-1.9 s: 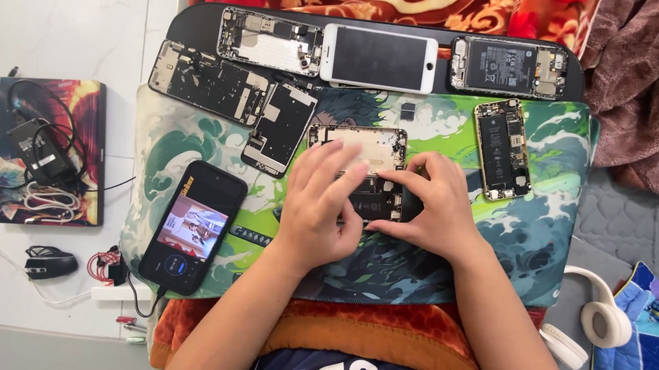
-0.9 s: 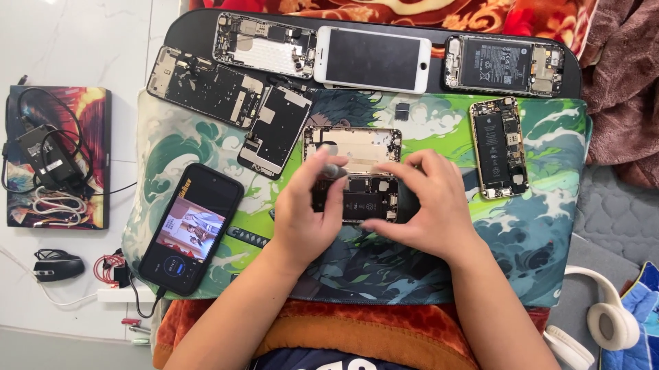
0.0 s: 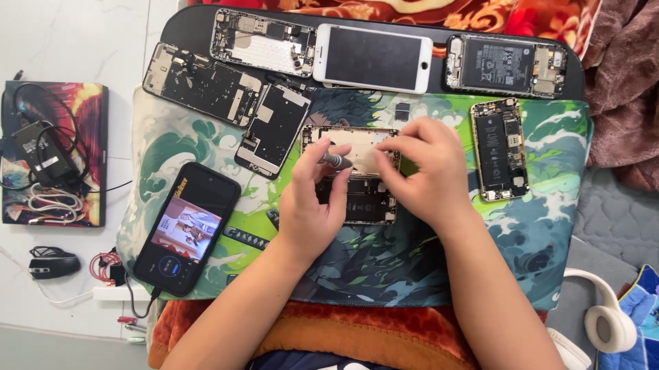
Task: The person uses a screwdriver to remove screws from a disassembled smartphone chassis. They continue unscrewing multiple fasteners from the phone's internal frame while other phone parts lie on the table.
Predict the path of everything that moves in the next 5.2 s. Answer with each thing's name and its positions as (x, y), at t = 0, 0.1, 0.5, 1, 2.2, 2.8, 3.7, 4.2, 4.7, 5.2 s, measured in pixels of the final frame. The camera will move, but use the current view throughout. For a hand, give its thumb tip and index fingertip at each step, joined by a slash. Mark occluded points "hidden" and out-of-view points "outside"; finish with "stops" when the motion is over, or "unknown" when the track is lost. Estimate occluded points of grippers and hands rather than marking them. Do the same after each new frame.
gray precision screwdriver: (336, 161) (341, 161) (334, 161) (316, 159) (359, 172) (360, 177) (362, 184) (364, 182) (366, 180) (368, 178)
left hand: (345, 170)/(323, 136) (349, 170)/(331, 136) (345, 171)/(317, 138) (330, 167)/(293, 137) (364, 178)/(361, 148) (369, 181)/(380, 159) (352, 199)/(397, 172) (357, 204)/(392, 173) (360, 210)/(393, 171) (362, 184)/(377, 155)
right hand: (375, 151)/(377, 154) (387, 152)/(387, 157) (366, 173)/(365, 168) (356, 157)/(360, 159) (373, 222)/(381, 174) (374, 221)/(380, 175) (372, 219)/(386, 176) (373, 219)/(385, 175) (372, 218)/(385, 177) (373, 221)/(380, 175)

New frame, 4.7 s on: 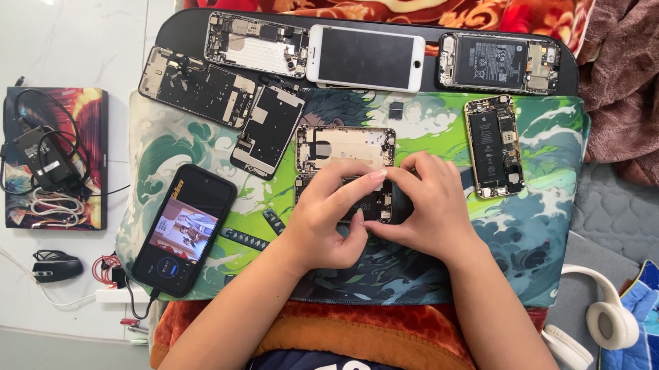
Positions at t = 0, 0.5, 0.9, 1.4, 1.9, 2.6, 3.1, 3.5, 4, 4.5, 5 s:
gray precision screwdriver: (359, 179) (361, 178) (339, 170) (309, 167) (332, 173) (381, 188) hidden hidden hidden (395, 211) (393, 208)
left hand: (354, 209)/(385, 170) (356, 183)/(369, 154) (349, 178)/(325, 145) (326, 172)/(281, 146) (348, 179)/(317, 151) (382, 196)/(383, 166) (376, 216)/(414, 198) (373, 233)/(418, 206) (375, 231)/(414, 201) (381, 235)/(424, 209) (381, 233)/(419, 206)
right hand: (368, 218)/(380, 175) (369, 220)/(375, 174) (363, 194)/(369, 174) (357, 159)/(358, 163) (378, 203)/(383, 173) (376, 221)/(386, 176) (376, 215)/(385, 174) stops

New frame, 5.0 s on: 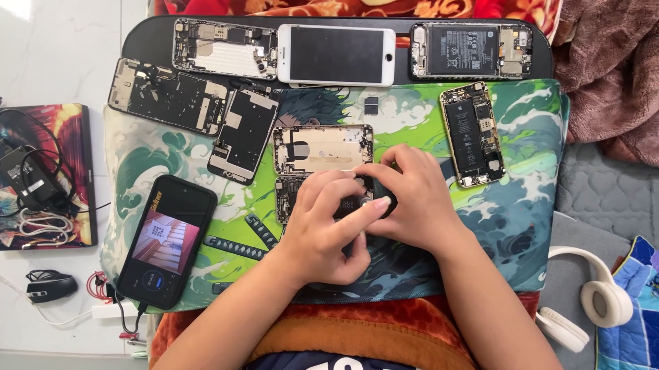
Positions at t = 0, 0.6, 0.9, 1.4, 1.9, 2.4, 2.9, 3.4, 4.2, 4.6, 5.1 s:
gray precision screwdriver: (367, 203) (366, 199) (363, 197) (358, 192) (358, 191) (358, 192) (360, 193) (368, 204) (353, 190) stops
left hand: (358, 229)/(389, 200) (356, 222)/(387, 195) (356, 210)/(386, 186) (359, 199)/(359, 175) (362, 198)/(362, 171) (360, 197)/(363, 172) (361, 198)/(364, 175) (352, 219)/(388, 202) (362, 197)/(355, 169) stops
right hand: (357, 210)/(357, 170) (355, 211)/(357, 169) (354, 212)/(358, 171) (351, 214)/(357, 171) (358, 211)/(360, 176) (356, 212)/(359, 175) (355, 216)/(356, 171) (354, 209)/(357, 171) (357, 204)/(361, 188) stops

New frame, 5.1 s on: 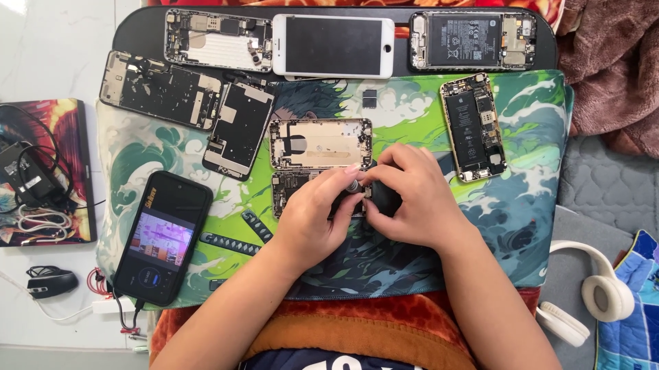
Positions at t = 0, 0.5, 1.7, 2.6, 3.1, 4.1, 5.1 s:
gray precision screwdriver: (352, 186) (363, 198) (350, 178) (344, 184) (328, 182) (309, 180) hidden
left hand: (358, 192)/(356, 165) (355, 208)/(385, 200) (346, 186)/(351, 163) (342, 187)/(366, 172) (336, 186)/(326, 165) (324, 183)/(293, 164) (349, 210)/(385, 193)
right hand: (364, 198)/(364, 185) (367, 196)/(365, 185) (363, 187)/(364, 189) (367, 182)/(367, 183) (366, 168)/(367, 169) (359, 181)/(359, 153) (356, 207)/(361, 165)

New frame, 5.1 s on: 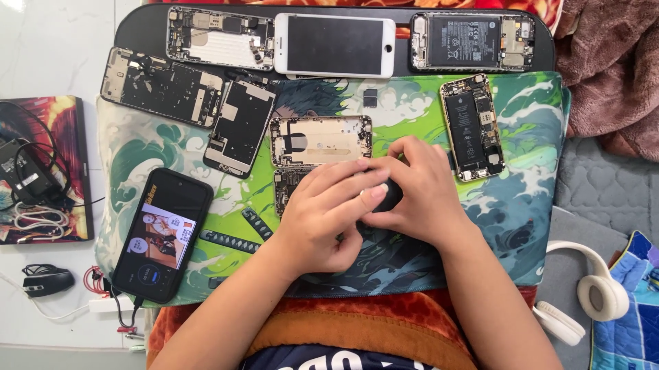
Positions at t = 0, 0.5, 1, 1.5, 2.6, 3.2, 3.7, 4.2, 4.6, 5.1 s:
gray precision screwdriver: hidden hidden hidden hidden (349, 189) (284, 177) (285, 173) (315, 188) (339, 201) (368, 217)
left hand: (354, 206)/(391, 188) (337, 215)/(380, 187) (342, 212)/(386, 186) (354, 198)/(381, 179) (356, 192)/(351, 168) (299, 183)/(257, 165) (301, 178)/(260, 160) (364, 207)/(372, 185) (366, 207)/(377, 185) (355, 228)/(395, 222)
right hand: (359, 204)/(364, 162) (356, 206)/(364, 163) (356, 206)/(364, 163) (357, 208)/(363, 162) (360, 193)/(363, 182) (337, 157)/(336, 161) (355, 152)/(353, 152) (355, 212)/(354, 159) (357, 211)/(357, 162) (353, 206)/(357, 161)

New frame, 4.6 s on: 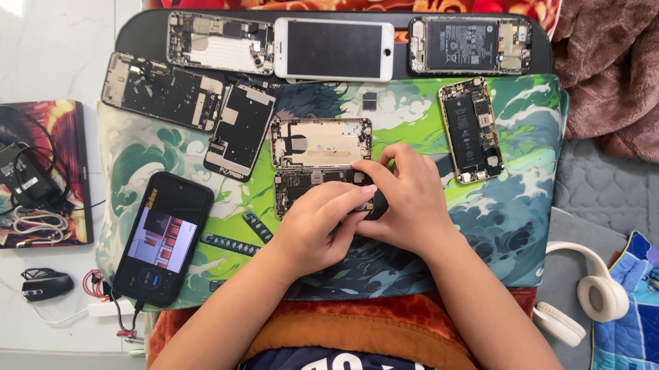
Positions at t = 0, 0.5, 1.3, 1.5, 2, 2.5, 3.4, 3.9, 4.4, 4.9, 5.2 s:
gray precision screwdriver: (336, 204) (365, 219) (345, 202) (340, 198) (329, 188) (298, 182) (345, 188) (353, 183) (366, 187) hidden hidden
left hand: (362, 209)/(373, 188) (352, 231)/(392, 224) (345, 230)/(383, 201) (349, 221)/(382, 199) (336, 195)/(315, 165) (307, 186)/(276, 167) (355, 193)/(337, 175) (364, 189)/(354, 169) (354, 206)/(385, 186) (349, 209)/(381, 183) (350, 212)/(382, 188)
right hand: (354, 213)/(354, 165) (351, 208)/(354, 164) (354, 203)/(352, 164) (351, 204)/(352, 164) (352, 198)/(354, 190) (334, 151)/(334, 153) (353, 214)/(355, 166) (356, 212)/(360, 171) (358, 207)/(358, 169) stops

